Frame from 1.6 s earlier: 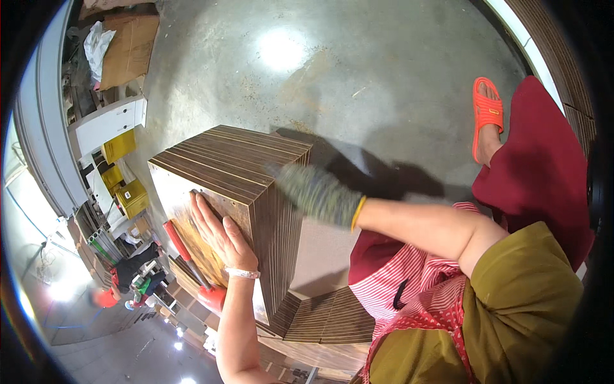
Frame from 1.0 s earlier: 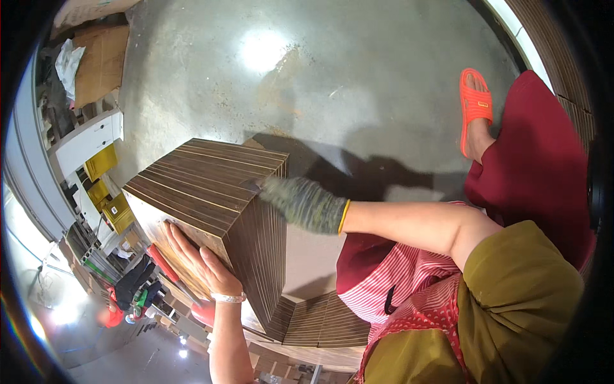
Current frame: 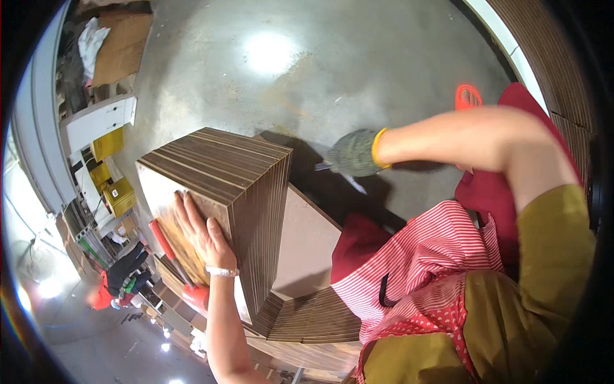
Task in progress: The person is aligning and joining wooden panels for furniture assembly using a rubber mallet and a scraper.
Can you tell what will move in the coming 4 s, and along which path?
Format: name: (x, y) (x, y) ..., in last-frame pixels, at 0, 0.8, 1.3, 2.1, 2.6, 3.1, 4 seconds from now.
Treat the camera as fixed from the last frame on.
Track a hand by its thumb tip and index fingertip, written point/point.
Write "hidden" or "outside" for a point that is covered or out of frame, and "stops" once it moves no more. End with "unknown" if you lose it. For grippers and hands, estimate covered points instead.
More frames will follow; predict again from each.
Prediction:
small metal scraper blade: (323, 166) (397, 111) (409, 109) (406, 106) (288, 158) (290, 148) (300, 143)
left hand: (209, 220)/(181, 197) (290, 226)/(281, 187) (300, 198)/(298, 173) (288, 146)/(283, 139) (218, 250)/(184, 226) (215, 252)/(183, 228) unknown
right hand: (341, 169)/(342, 163) (410, 125)/(418, 133) (424, 117)/(429, 130) (417, 117)/(422, 132) (299, 177)/(285, 157) (302, 173)/(296, 156) (307, 166)/(297, 149)

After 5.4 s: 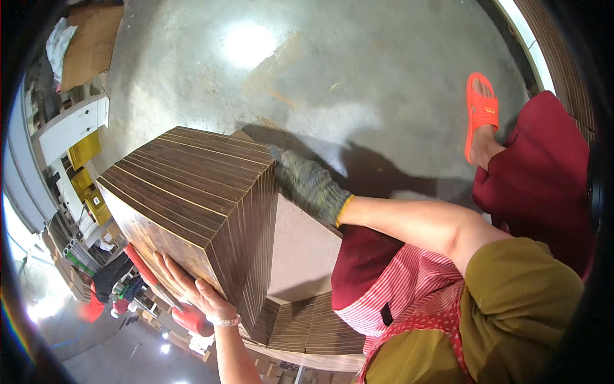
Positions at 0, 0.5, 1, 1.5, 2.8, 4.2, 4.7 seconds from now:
small metal scraper blade: (274, 152) (281, 143) (230, 201) (239, 186) (241, 190) (283, 141) (287, 159)
right hand: (282, 173)/(277, 153) (279, 176)/(267, 158) (255, 214)/(234, 195) (261, 226)/(242, 202) (260, 209)/(247, 193) (285, 159)/(275, 145) (308, 176)/(302, 167)

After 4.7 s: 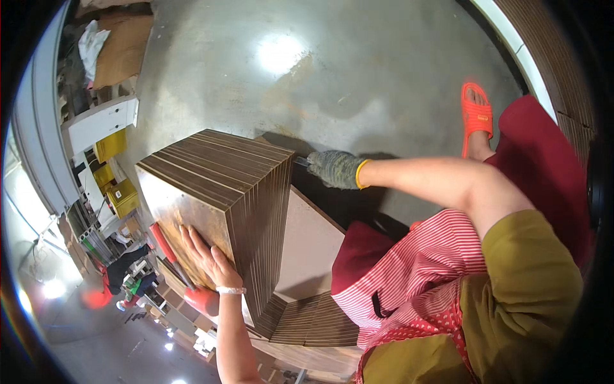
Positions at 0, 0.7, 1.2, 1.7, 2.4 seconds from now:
small metal scraper blade: (301, 161) (387, 147) (390, 153) (393, 147) (410, 138)
left hand: (213, 247)/(188, 227) (244, 191)/(240, 188) (277, 186)/(268, 161) (303, 168)/(296, 142) (261, 202)/(256, 164)
right hand: (318, 176)/(313, 169) (420, 168)/(391, 156) (419, 173)/(401, 164) (421, 169)/(403, 156) (424, 163)/(409, 144)

